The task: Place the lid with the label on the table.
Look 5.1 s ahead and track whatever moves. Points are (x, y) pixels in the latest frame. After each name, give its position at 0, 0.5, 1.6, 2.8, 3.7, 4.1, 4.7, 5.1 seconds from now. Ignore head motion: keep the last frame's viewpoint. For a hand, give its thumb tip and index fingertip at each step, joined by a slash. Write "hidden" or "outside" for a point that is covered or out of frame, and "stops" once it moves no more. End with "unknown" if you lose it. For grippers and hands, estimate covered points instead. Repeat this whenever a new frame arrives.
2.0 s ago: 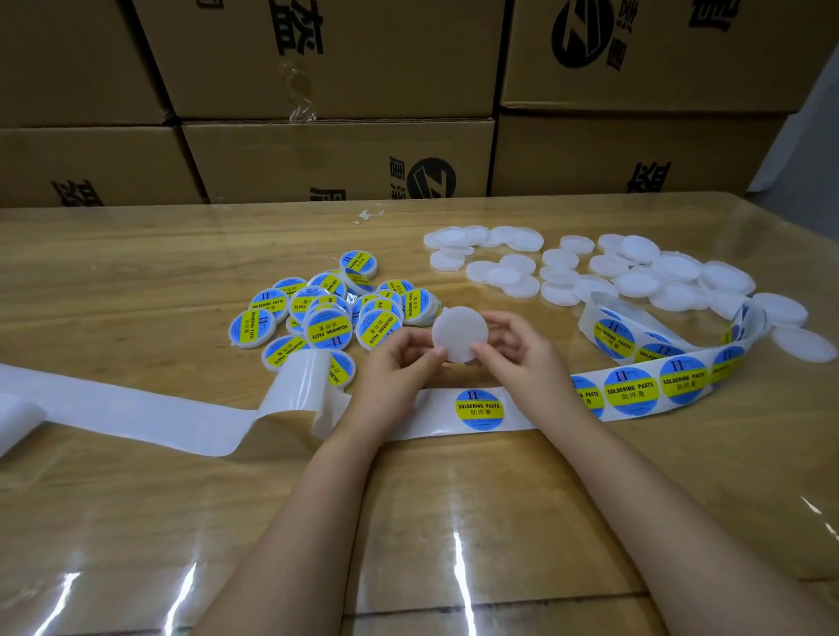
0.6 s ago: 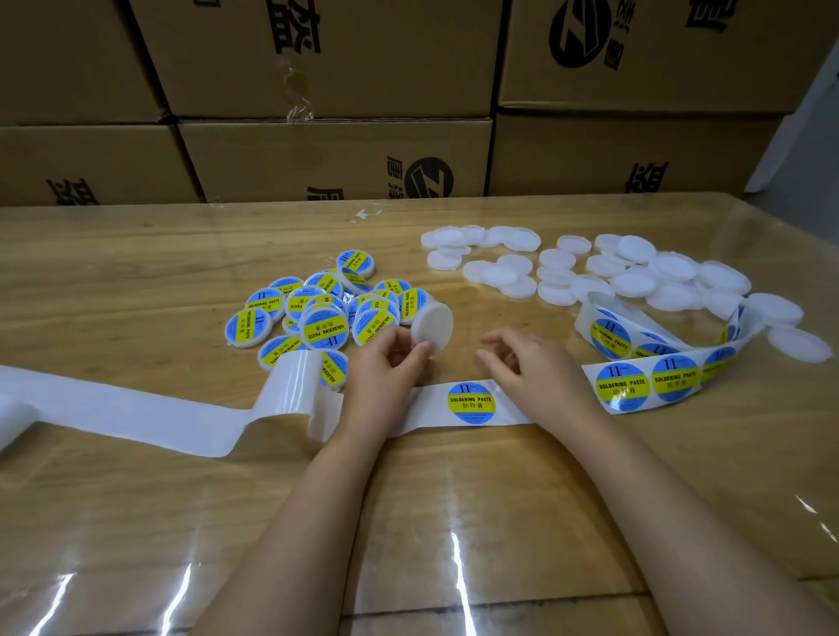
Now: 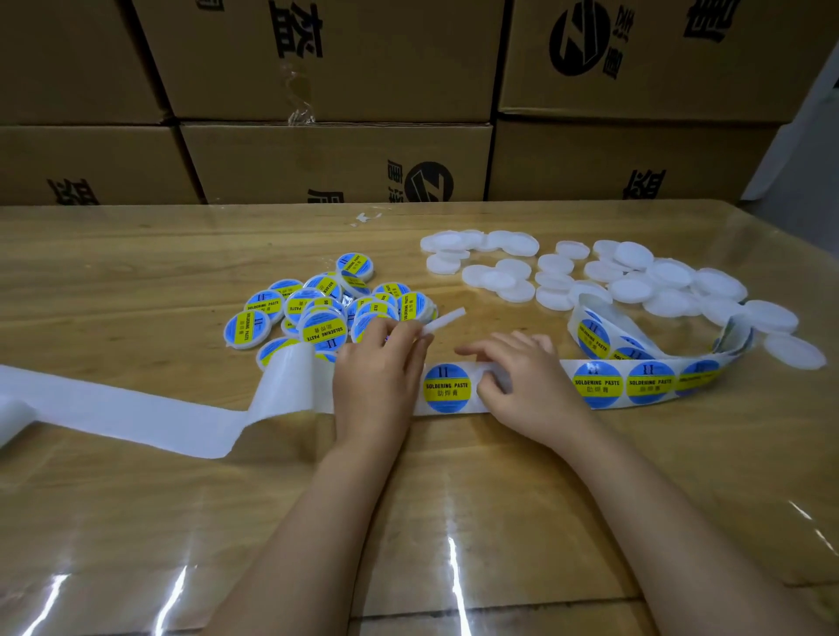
white round lid: (443, 320) (438, 330) (439, 340) (437, 330) (449, 336) (451, 336) (460, 339) (454, 334)
long strip of label stickers: (475, 387) (459, 392) (455, 394) (463, 401) stops
round blue and yellow label: (447, 388) (447, 388) (424, 404) (465, 321) (454, 337) (455, 338) (463, 340) (456, 334)
left hand: (421, 331)/(416, 332) (427, 339)/(423, 346) (429, 349)/(427, 361) (427, 338)/(436, 342) (435, 344)/(446, 347) (437, 346)/(447, 347) (451, 355)/(455, 363) (438, 342)/(451, 344)
right hand: (483, 371)/(453, 350) (459, 382)/(442, 371) (432, 392)/(423, 384) (484, 327)/(486, 321) (472, 340)/(471, 336) (471, 342)/(470, 338) (471, 341)/(482, 344) (450, 348)/(474, 321)

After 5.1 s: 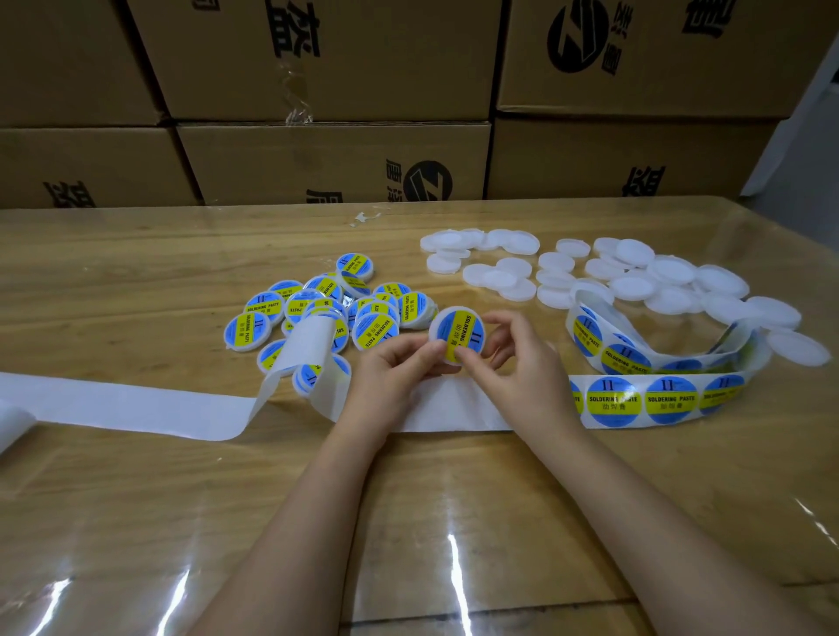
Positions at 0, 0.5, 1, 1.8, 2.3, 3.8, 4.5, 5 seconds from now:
white round lid: (456, 334) (459, 343) (475, 363) (470, 359) (461, 367) (374, 336) (367, 359) (367, 359)
long strip of label stickers: (465, 405) (465, 405) (465, 405) (465, 405) (465, 405) (470, 403) (488, 403) (481, 395)
round blue and yellow label: (459, 334) (461, 343) (477, 363) (471, 359) (462, 368) (374, 336) (369, 361) (369, 361)
left hand: (441, 343)/(453, 345) (440, 341)/(452, 354) (450, 354)/(459, 376) (438, 348)/(441, 372) (468, 374)/(461, 367) (361, 346)/(339, 314) (467, 407)/(472, 369) (402, 386)/(414, 392)
right hand: (452, 348)/(477, 321) (478, 330)/(502, 300) (454, 344)/(476, 305) (439, 356)/(469, 300) (466, 335)/(465, 346) (487, 350)/(477, 351) (526, 331)/(545, 335) (533, 319)/(555, 319)

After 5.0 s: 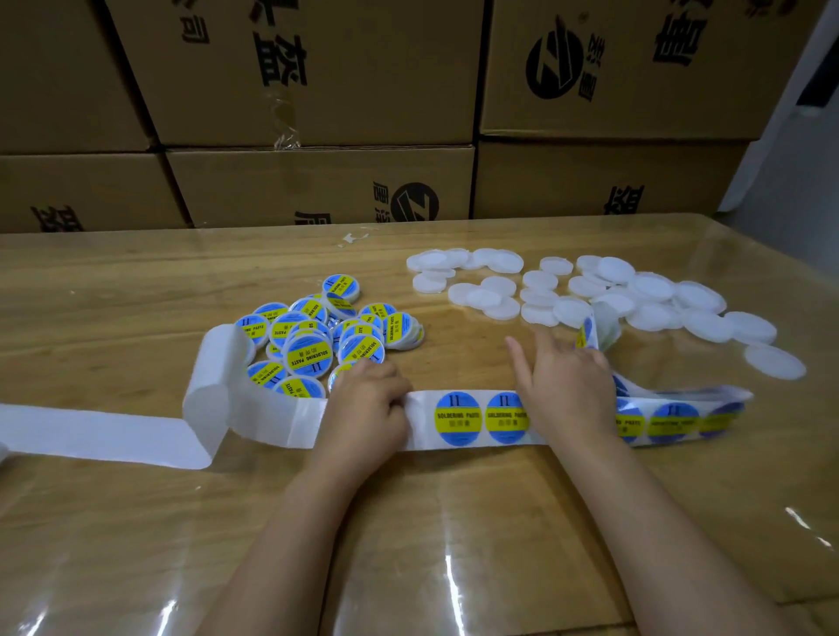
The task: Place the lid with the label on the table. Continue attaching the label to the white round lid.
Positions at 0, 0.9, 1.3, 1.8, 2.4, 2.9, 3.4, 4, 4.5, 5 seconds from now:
white round lid: hidden hidden hidden (460, 291) (453, 330) (447, 369) (431, 358) (431, 358) (432, 364) (434, 350)
long strip of label stickers: (458, 418) (463, 436) (463, 436) (463, 436) (463, 436) (463, 436) (463, 436) (441, 426) (441, 426) (447, 421)
round blue and yellow label: (458, 418) (458, 418) (458, 418) (458, 418) (458, 418) (458, 418) (458, 418) (424, 427) (430, 424) (461, 346)
left hand: (384, 408)/(397, 414) (437, 394)/(445, 391) (452, 394)/(453, 385) (451, 391)/(451, 385) (439, 408)/(459, 390) (434, 370)/(437, 389) (419, 358)/(424, 368) (418, 360)/(422, 368) (424, 368)/(424, 375) (428, 369)/(434, 360)
right hand: (514, 339)/(537, 337) (498, 374)/(492, 359) (483, 322)/(499, 286) (444, 296)/(459, 274) (437, 348)/(446, 303) (435, 391)/(450, 337) (460, 380)/(459, 357) (432, 421)/(410, 390) (437, 398)/(432, 395) (486, 345)/(485, 340)

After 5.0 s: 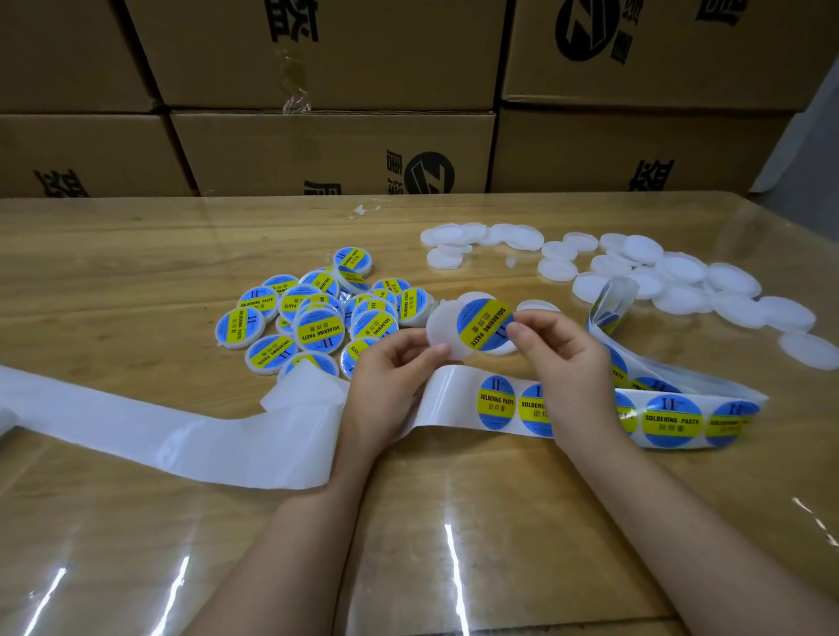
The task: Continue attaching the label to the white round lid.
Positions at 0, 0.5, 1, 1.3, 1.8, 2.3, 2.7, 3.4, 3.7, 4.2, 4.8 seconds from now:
white round lid: (452, 328) (465, 338) (467, 340) (472, 343) (472, 340) (465, 333) (486, 356) (478, 348) (466, 333) (486, 352) (477, 353)
round blue and yellow label: (485, 324) (472, 338) (471, 340) (474, 343) (474, 340) (466, 333) (487, 356) (480, 348) (468, 333) (486, 351) (477, 353)
left hand: (446, 347)/(453, 338) (459, 353)/(466, 338) (461, 355)/(471, 337) (465, 359)/(470, 349) (468, 356)/(472, 344) (456, 345)/(466, 341) (471, 364)/(485, 364) (465, 357)/(483, 358) (450, 345)/(468, 343) (460, 350)/(475, 365) (470, 361)/(472, 362)
right hand: (509, 324)/(509, 318) (494, 334)/(491, 330) (492, 337)/(490, 332) (492, 340)/(494, 340) (488, 337)/(514, 331) (478, 345)/(495, 324) (499, 333)/(514, 315) (495, 332)/(511, 315) (474, 350)/(497, 314) (465, 351)/(487, 330) (492, 335)/(493, 343)

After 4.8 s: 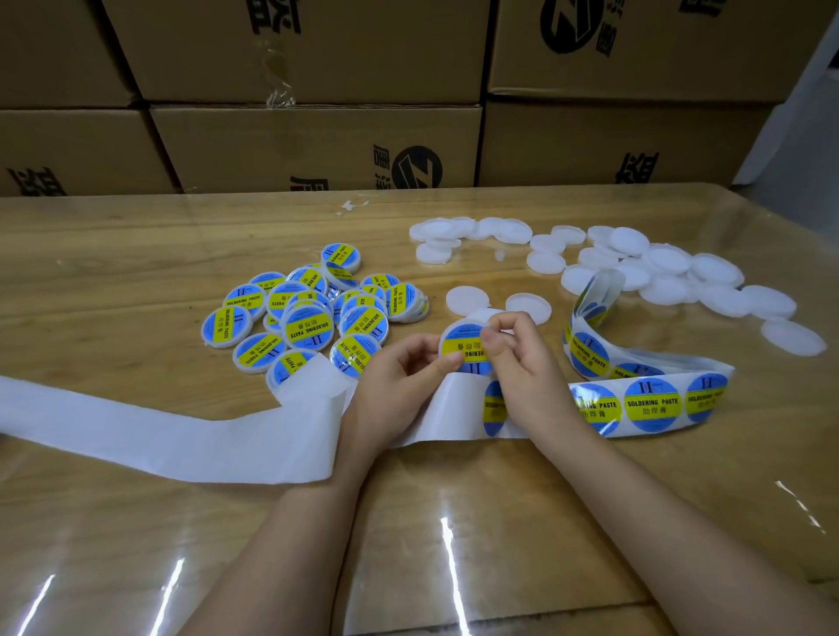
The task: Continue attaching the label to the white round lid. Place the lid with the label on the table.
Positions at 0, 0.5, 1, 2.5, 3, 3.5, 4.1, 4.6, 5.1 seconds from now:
white round lid: (467, 348) (450, 345) (409, 340) (323, 339) stops
white round lid: (485, 316) (485, 316) (487, 326) (453, 339) (426, 312) (470, 321) (443, 323) (451, 325) (431, 326)
round blue and yellow label: (467, 348) (451, 345) (411, 341) hidden hidden hidden hidden hidden hidden
round blue and yellow label: (494, 408) (494, 408) (494, 408) (494, 408) (494, 408) (494, 408) (494, 408) (445, 415) (463, 399)
left hand: (460, 355)/(462, 356) (443, 336)/(438, 357) (397, 319)/(403, 343) (439, 343)/(441, 342) (415, 332)/(415, 333) (428, 335)/(429, 336) (436, 343)/(428, 358) (442, 348)/(440, 353) (424, 340)/(418, 348)
right hand: (481, 329)/(483, 337) (471, 339)/(459, 322) (488, 339)/(476, 341) (458, 364)/(463, 314) (482, 380)/(456, 334) (488, 367)/(465, 345) (467, 389)/(441, 366) (449, 384)/(428, 370) (459, 368)/(453, 363)

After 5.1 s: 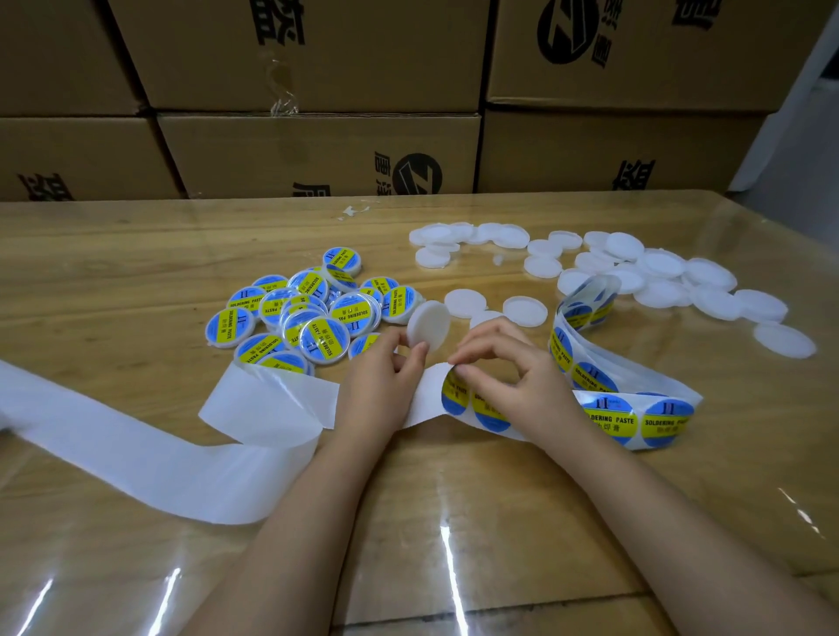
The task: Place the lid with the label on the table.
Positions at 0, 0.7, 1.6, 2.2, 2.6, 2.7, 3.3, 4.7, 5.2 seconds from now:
white round lid: (429, 327) (440, 319) (463, 331) (465, 336) (466, 336) (466, 338) (470, 344) (449, 355) (466, 340)
round blue and yellow label: (455, 391) (484, 316) (474, 329) (471, 336) (470, 336) (470, 338) (473, 343) (452, 354) (468, 337)
left hand: (422, 341)/(416, 348) (430, 334)/(438, 322) (453, 345)/(464, 333) (455, 349)/(465, 336) (457, 349)/(467, 337) (457, 349)/(468, 337) (462, 355)/(468, 350) (431, 323)/(438, 353) (462, 353)/(459, 331)
right hand: (455, 368)/(449, 362) (500, 314)/(498, 303) (491, 325)/(491, 317) (488, 330)/(488, 323) (487, 330)/(487, 324) (487, 331)/(487, 324) (484, 338)/(490, 333) (456, 361)/(447, 348) (468, 345)/(472, 314)

